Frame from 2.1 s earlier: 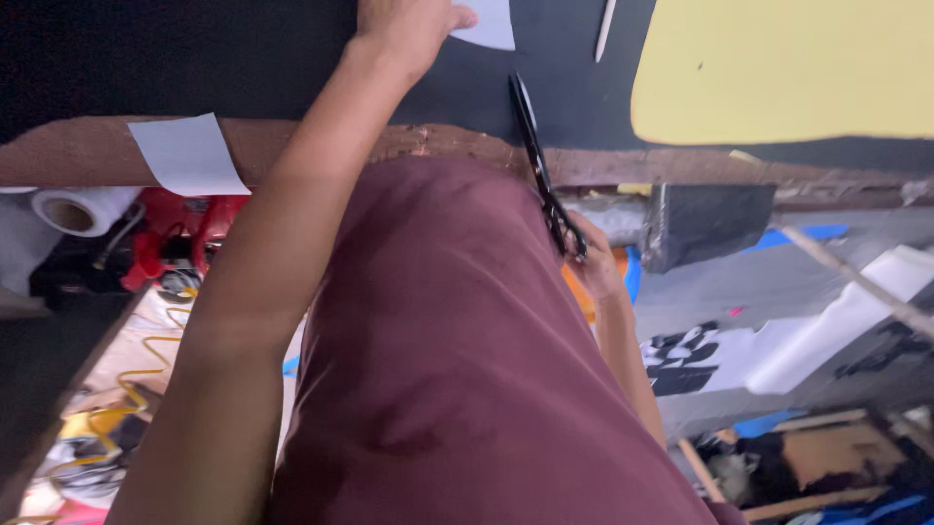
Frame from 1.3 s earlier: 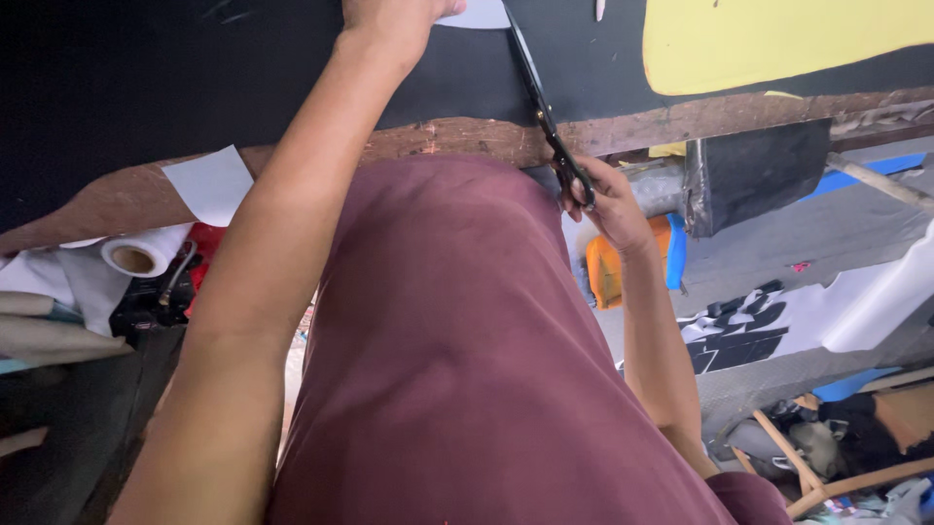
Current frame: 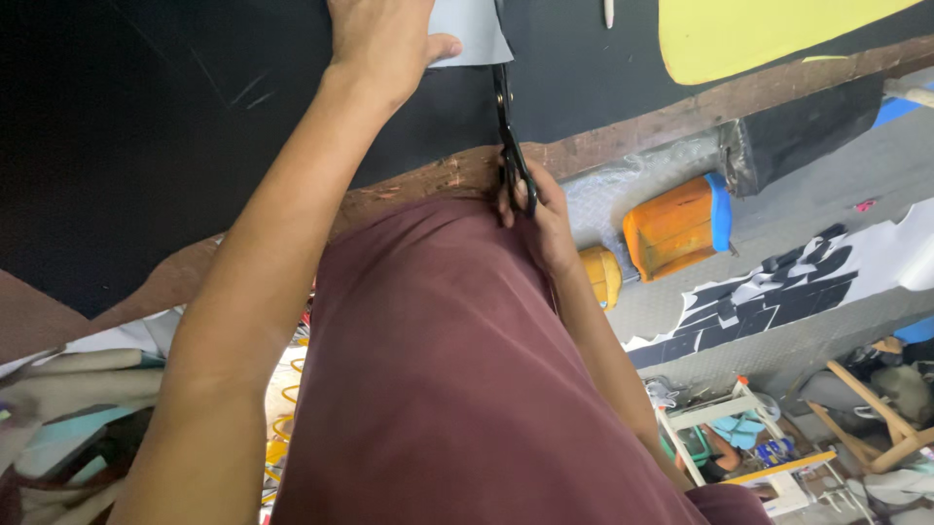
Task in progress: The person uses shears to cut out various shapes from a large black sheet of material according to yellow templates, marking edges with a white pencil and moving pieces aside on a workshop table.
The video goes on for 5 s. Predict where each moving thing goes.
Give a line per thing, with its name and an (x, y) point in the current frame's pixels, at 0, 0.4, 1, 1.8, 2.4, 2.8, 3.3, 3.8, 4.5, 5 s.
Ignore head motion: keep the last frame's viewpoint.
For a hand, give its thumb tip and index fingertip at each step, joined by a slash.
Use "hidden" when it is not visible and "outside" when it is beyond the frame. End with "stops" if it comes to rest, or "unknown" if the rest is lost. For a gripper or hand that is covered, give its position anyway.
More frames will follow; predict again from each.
black-handled shears: (506, 117) (473, 110) (464, 84) (529, 54) outside outside outside outside outside outside
right hand: (518, 184)/(502, 161) (476, 165)/(461, 140) (465, 127)/(452, 101) (553, 119)/(532, 109) outside outside outside outside outside outside

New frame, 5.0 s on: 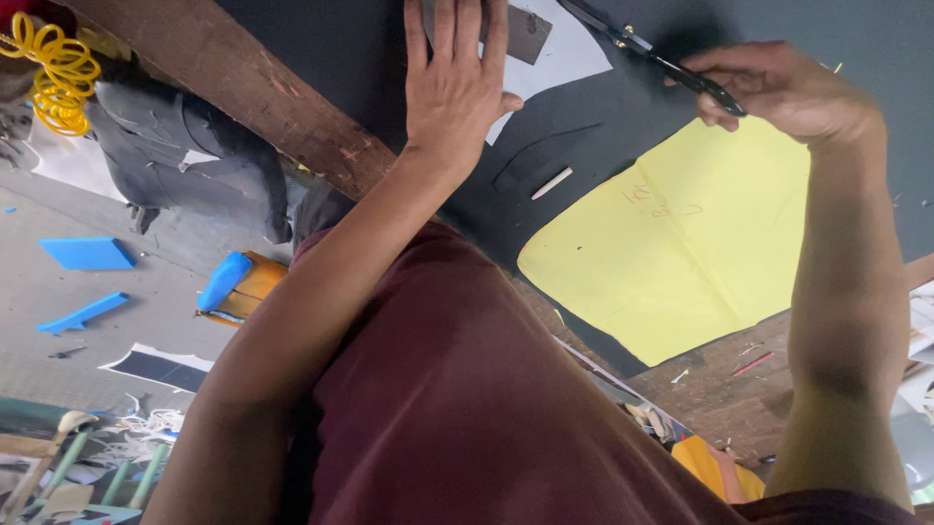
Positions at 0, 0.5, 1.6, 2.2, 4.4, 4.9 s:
black-handled shears: (652, 55) (649, 32) outside outside (547, 201) hidden
pale grey curved paper template: (537, 51) (537, 51) (537, 51) (537, 51) (417, 34) (401, 141)
black cut-out piece: hidden hidden hidden hidden (426, 111) (381, 116)
left hand: (519, 102)/outside (518, 104)/outside (528, 107)/(519, 2) (527, 111)/(518, 7) (468, 104)/(503, 45) (323, 188)/(370, 170)
right hand: (717, 117)/(680, 78) (731, 86)/(682, 48) outside outside (388, 177)/(421, 157) (466, 188)/(491, 192)

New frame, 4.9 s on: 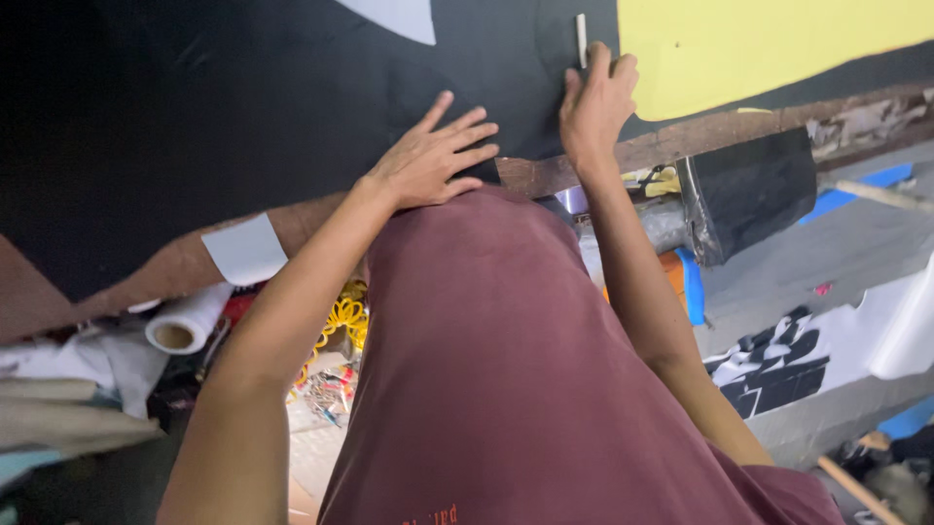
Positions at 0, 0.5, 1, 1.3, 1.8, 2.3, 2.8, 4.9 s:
white pencil: (581, 39) (531, 55) (545, 43) (551, 40) (491, 104) (469, 103) (530, 63) hidden
pale grey curved paper template: (397, 16) (397, 16) (397, 16) hidden hidden hidden hidden outside
black cut-out piece: (474, 109) (463, 110) (479, 107) (492, 103) (478, 97) (478, 97) (478, 97) outside
left hand: (476, 185)/(491, 142) (443, 135)/(424, 60) (370, 66)/(356, 42) (485, 142)/(490, 82) (467, 120)/(482, 50) (467, 125)/(484, 53) (469, 129)/(485, 58) (76, 105)/(6, 77)
right hand: (572, 77)/(593, 53) (558, 69)/(569, 47) (560, 48)/(573, 51) (566, 37)/(569, 30) (495, 107)/(500, 100) (485, 108)/(487, 106) (545, 74)/(542, 70) outside

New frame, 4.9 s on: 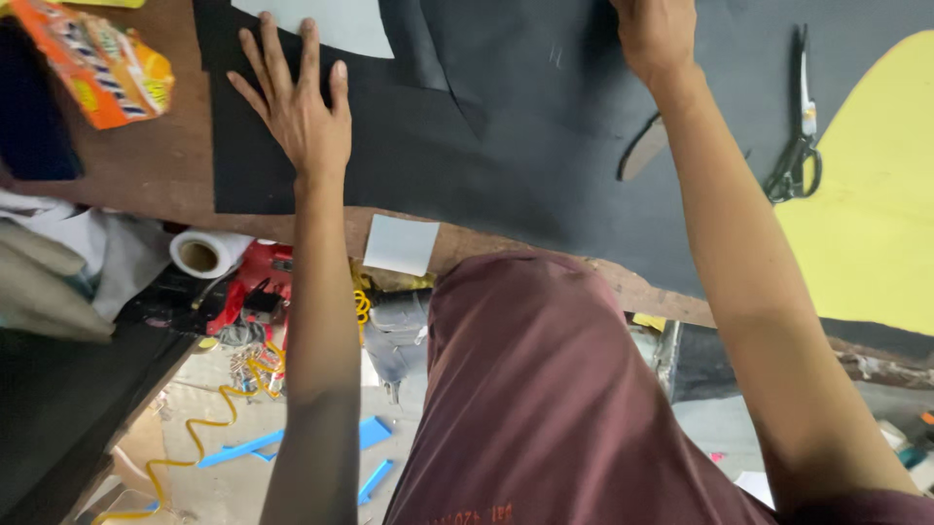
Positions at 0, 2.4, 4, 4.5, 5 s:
pale grey curved paper template: (321, 22) (408, 52) stops
flat dark metal weight: (644, 147) (640, 167) (657, 165) (687, 208) (681, 216)
right hand: (630, 3)/outside (626, 185)/(660, 149) (648, 176)/(705, 162) (682, 222)/(706, 226) (688, 208)/(723, 203)

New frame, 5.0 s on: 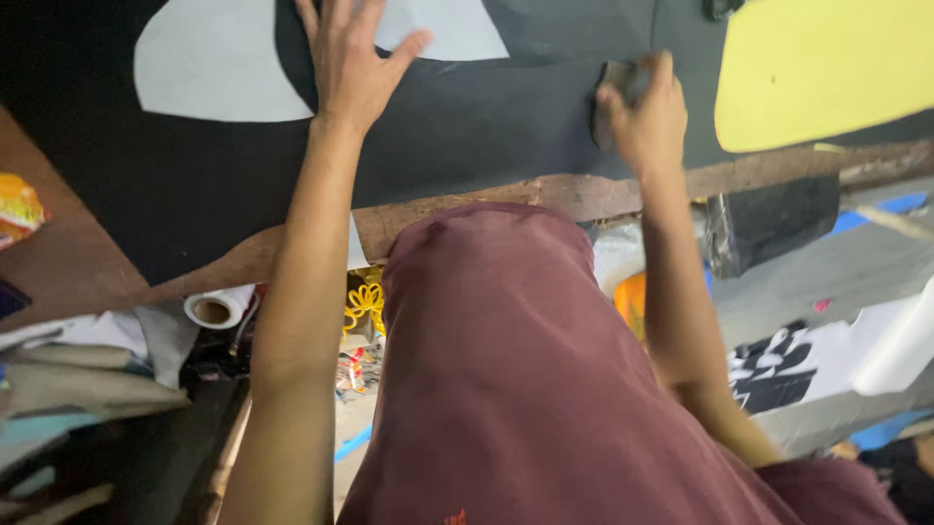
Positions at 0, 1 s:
pale grey curved paper template: (442, 29) (368, 42)
left hand: (421, 37)/outside (235, 109)/(155, 70)
right hand: (608, 90)/(645, 66) (387, 6)/(391, 1)

